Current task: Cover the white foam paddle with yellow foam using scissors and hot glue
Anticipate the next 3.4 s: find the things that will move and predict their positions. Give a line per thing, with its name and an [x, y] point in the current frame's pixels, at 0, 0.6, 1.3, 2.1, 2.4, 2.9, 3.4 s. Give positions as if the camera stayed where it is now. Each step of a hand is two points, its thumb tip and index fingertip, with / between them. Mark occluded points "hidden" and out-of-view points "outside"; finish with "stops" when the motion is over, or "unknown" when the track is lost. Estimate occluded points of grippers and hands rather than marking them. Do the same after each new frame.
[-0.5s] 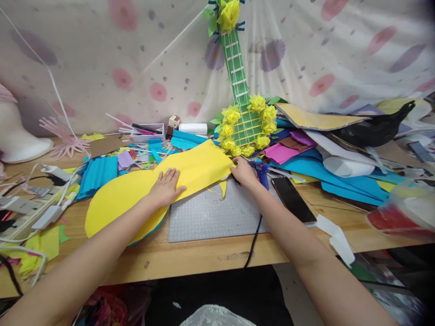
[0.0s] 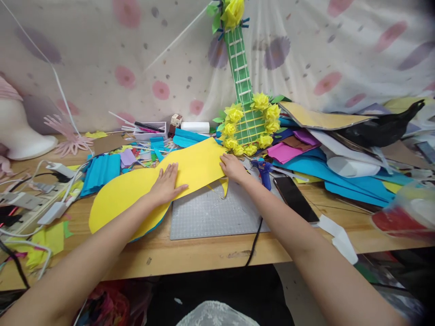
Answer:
left hand: [186, 184]/[177, 164] [163, 170]/[164, 160] [183, 182]/[178, 170] unknown

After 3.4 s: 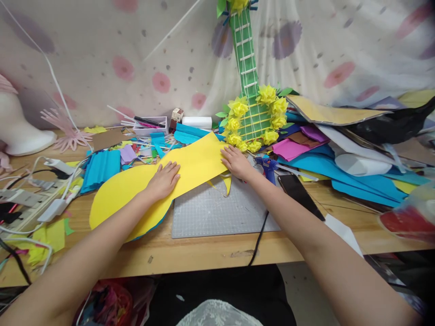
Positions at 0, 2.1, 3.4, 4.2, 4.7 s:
rectangular yellow foam sheet: [194, 164] [201, 153] [188, 178] [182, 169] [191, 175]
left hand: [178, 175]/[179, 166] [161, 163]/[153, 157] [152, 178]/[145, 166] [140, 164]/[129, 162] [152, 169]/[140, 167]
right hand: [221, 160]/[220, 151] [236, 137]/[236, 134] [231, 168]/[227, 157] [232, 146]/[235, 148] [230, 153]/[235, 158]

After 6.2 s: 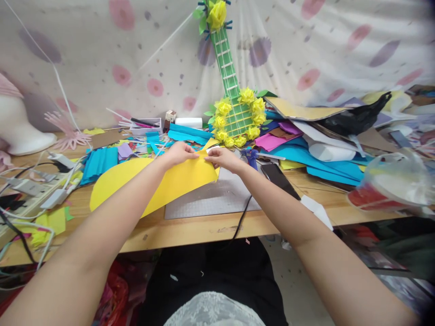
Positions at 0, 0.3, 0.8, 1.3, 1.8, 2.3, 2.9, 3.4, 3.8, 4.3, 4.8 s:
rectangular yellow foam sheet: [182, 179] [183, 179] [179, 177] [195, 160] [187, 159] [191, 161] [191, 152] [179, 140] [179, 145] [182, 149] [185, 151]
left hand: [203, 158]/[194, 159] [205, 154]/[196, 158] [191, 158]/[184, 161] [133, 166]/[129, 168] [149, 144]/[146, 145] [158, 152]/[153, 146] [162, 156]/[157, 145] [150, 148]/[141, 138] [146, 151]/[142, 145] [151, 156]/[146, 153] [155, 157]/[148, 158]
right hand: [202, 159]/[208, 160] [201, 158]/[207, 158] [206, 147]/[211, 150] [226, 141]/[230, 145] [221, 136]/[223, 138] [230, 138]/[231, 141] [236, 132]/[236, 136] [232, 115]/[230, 118] [228, 119]/[228, 124] [227, 127]/[229, 129] [230, 129]/[230, 131]

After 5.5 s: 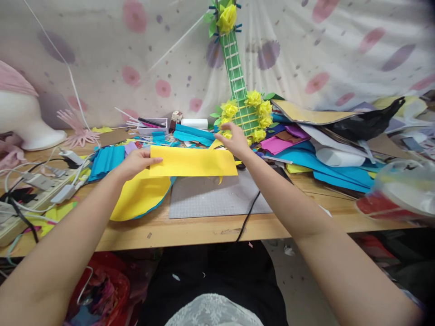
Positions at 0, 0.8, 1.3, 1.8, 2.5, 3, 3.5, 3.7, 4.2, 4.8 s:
rectangular yellow foam sheet: [192, 162] [199, 175] [197, 178] [192, 175] [192, 173] [190, 176] [189, 180] [195, 177] [214, 163] [191, 163]
left hand: [165, 161]/[161, 160] [173, 170]/[171, 168] [169, 173]/[163, 172] [158, 172]/[152, 170] [159, 172]/[157, 171] [186, 150]/[183, 150] [192, 164]/[186, 167] [185, 163]/[179, 165] unknown
right hand: [214, 137]/[217, 132] [177, 162]/[185, 155] [188, 167]/[193, 165] [202, 162]/[204, 165] [206, 160]/[207, 163] [203, 161]/[202, 164] [201, 166]/[205, 169] [206, 163]/[210, 166] [218, 152]/[219, 153] [194, 156]/[191, 148]

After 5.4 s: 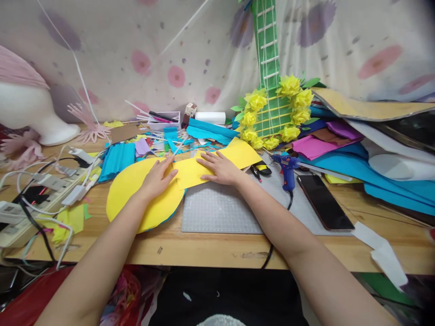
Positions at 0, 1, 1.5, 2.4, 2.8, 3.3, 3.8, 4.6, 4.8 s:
rectangular yellow foam sheet: [212, 164] [206, 161] [202, 162] [202, 175] [198, 177] [198, 191] [222, 162] [212, 156] [203, 170]
foam paddle with yellow face and white handle: [145, 194] [145, 194] [145, 194] [145, 194] [145, 194] [145, 194] [151, 194] [115, 170] [104, 163]
left hand: [177, 171]/[176, 157] [195, 157]/[191, 161] [184, 167]/[180, 164] [194, 172]/[194, 170] [194, 169]/[194, 169] [193, 182]/[190, 179] [186, 151]/[183, 149] unknown

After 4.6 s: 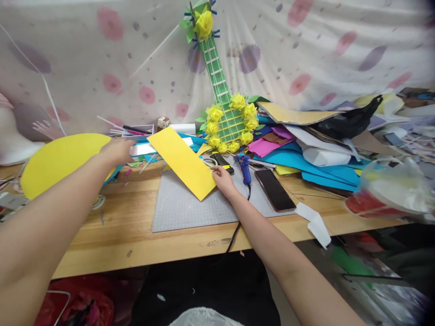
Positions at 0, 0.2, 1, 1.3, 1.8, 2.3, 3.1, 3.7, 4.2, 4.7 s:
rectangular yellow foam sheet: [184, 162] [176, 175] [165, 183] [165, 183] [165, 183] [165, 183] [165, 185] [161, 183] [163, 182] [154, 183]
foam paddle with yellow face and white handle: [82, 180] [73, 174] [79, 182] stops
white-handled scissors: [209, 163] [209, 163] [201, 165] [200, 165] [207, 168] [210, 182] [210, 178] [208, 170] stops
right hand: [214, 174]/[210, 170] [208, 179]/[204, 175] [207, 165]/[207, 163] [205, 168]/[206, 163] [207, 175]/[212, 166] [216, 185]/[220, 179] [213, 180]/[214, 175] [169, 206]/[173, 187] [171, 210]/[173, 190] [174, 209]/[171, 189]

